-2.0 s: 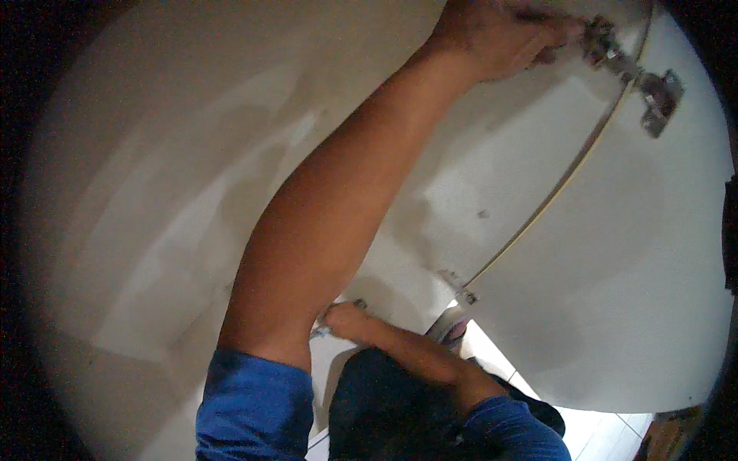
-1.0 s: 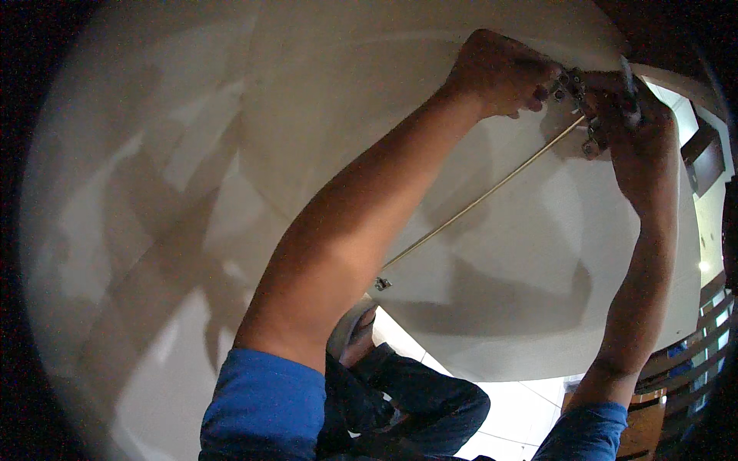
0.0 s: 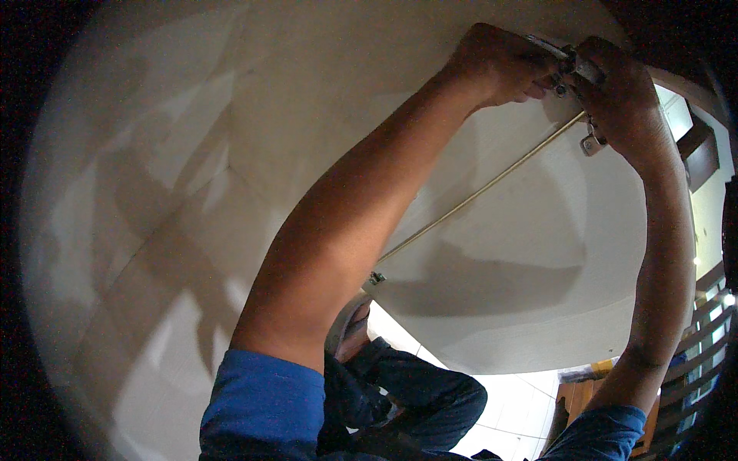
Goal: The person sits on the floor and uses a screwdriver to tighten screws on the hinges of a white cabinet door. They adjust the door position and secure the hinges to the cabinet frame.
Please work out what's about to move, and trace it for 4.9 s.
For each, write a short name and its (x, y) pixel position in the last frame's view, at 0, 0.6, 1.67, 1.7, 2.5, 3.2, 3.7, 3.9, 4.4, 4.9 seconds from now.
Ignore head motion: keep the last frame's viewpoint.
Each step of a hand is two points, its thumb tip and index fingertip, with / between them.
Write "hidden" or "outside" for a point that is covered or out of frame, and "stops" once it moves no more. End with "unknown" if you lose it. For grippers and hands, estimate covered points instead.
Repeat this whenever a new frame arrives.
clear-handled screwdriver: (574, 62) (573, 58) hidden hidden (555, 62) (540, 69) (547, 66) (547, 66) (545, 67) (615, 123)
left hand: (548, 86)/(546, 79) (548, 75)/(543, 62) (545, 66)/(544, 69) (546, 67)/(545, 69) (544, 64)/(539, 64) (529, 55)/(525, 59) (533, 57)/(532, 60) (536, 51)/(534, 59) (529, 51)/(529, 57) (538, 64)/(532, 66)
right hand: (573, 73)/(572, 52) (572, 68)/(580, 51) (574, 70)/(590, 65) (573, 69)/(588, 64) (574, 70)/(577, 71) (574, 85)/(566, 72) (578, 85)/(570, 75) (577, 76)/(569, 64) (575, 74)/(569, 65) (601, 155)/(610, 101)

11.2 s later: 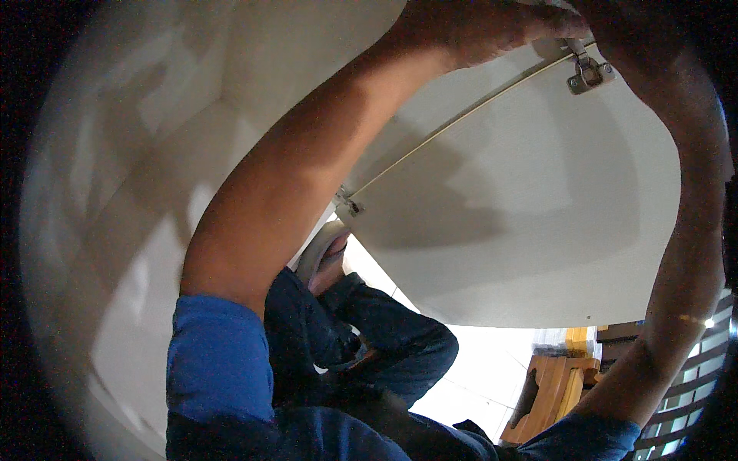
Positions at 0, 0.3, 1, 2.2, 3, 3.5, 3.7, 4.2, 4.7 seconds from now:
left hand: (596, 7)/outside (604, 10)/(593, 15) outside outside (565, 5)/outside (563, 5)/outside (547, 9)/outside (559, 18)/outside (539, 22)/outside

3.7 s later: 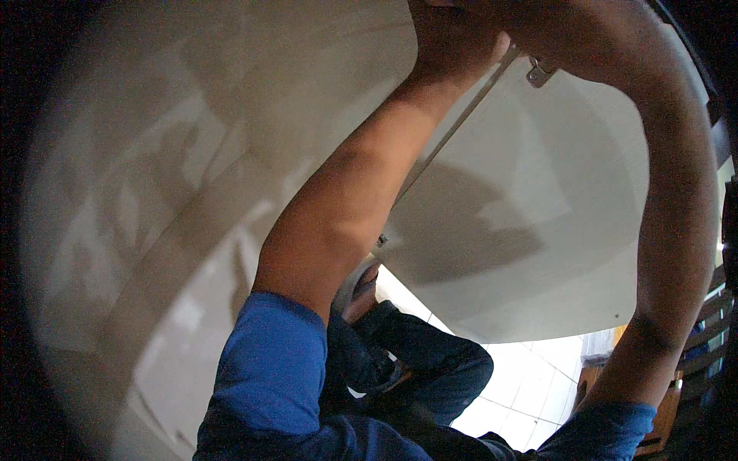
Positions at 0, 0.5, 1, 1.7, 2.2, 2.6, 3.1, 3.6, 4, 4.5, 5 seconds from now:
clear-handled screwdriver: hidden hidden hidden hidden (393, 221) (253, 266) (232, 271) stops
white cabinet door: (536, 210) (536, 210) (536, 210) (536, 210) (536, 210) (536, 210) (536, 210) (536, 210) (536, 210) (480, 217) (490, 217)
left hand: (496, 10)/outside (506, 15)/outside (494, 26)/outside (484, 38)/outside (383, 173)/(385, 108) (265, 276)/(251, 242) (243, 275)/(223, 255) (348, 225)/(349, 232) (346, 219)/(353, 225) stops
right hand: outside (454, 3)/outside outside unknown

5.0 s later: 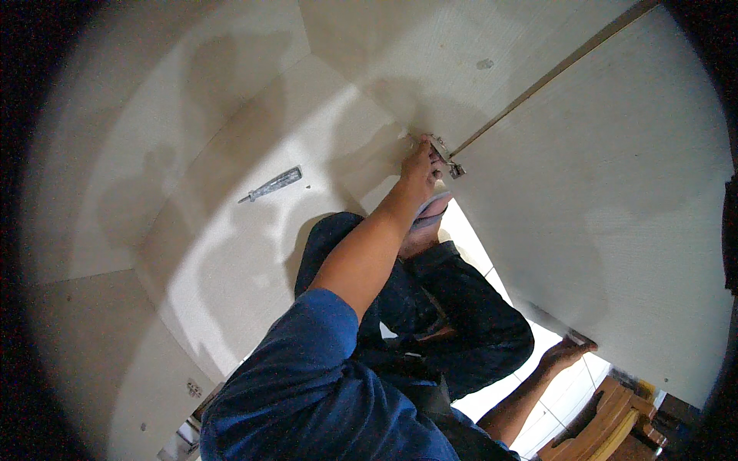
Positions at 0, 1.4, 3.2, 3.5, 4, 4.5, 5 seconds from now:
clear-handled screwdriver: (273, 184) (273, 184) (305, 203) (360, 270) (397, 204) (401, 188) (399, 187)
white cabinet door: (609, 196) (603, 211) stops
left hand: (423, 136)/(435, 145) (270, 194)/(266, 172) (292, 188)/(294, 182) (356, 244)/(366, 234) (391, 147)/(395, 142) (406, 144)/(409, 145) (411, 146)/(414, 147)
right hand: (598, 349)/(592, 331) (627, 406)/(638, 384) (354, 275)/(359, 245) (363, 280)/(373, 243) (392, 227)/(394, 213) (391, 211)/(399, 202) (392, 204)/(386, 203)

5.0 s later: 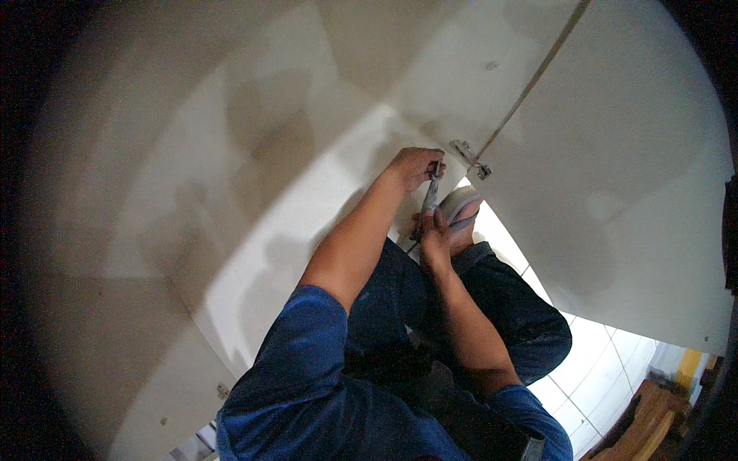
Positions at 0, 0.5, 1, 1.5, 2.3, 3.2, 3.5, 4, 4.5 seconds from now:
clear-handled screwdriver: (431, 194) (438, 185) stops
left hand: (439, 154)/(442, 155) (457, 158)/(457, 163) (457, 153)/(457, 154) (456, 154)/(456, 150) (457, 152)/(455, 149) (456, 153)/(456, 155) (456, 153)/(455, 152) (453, 148)/(455, 149) (452, 148)/(453, 149)
right hand: (426, 209)/(421, 210) (424, 198)/(426, 195) (421, 191)/(423, 189) (419, 189)/(421, 186) (422, 185)/(424, 179) (421, 191)/(432, 189) stops

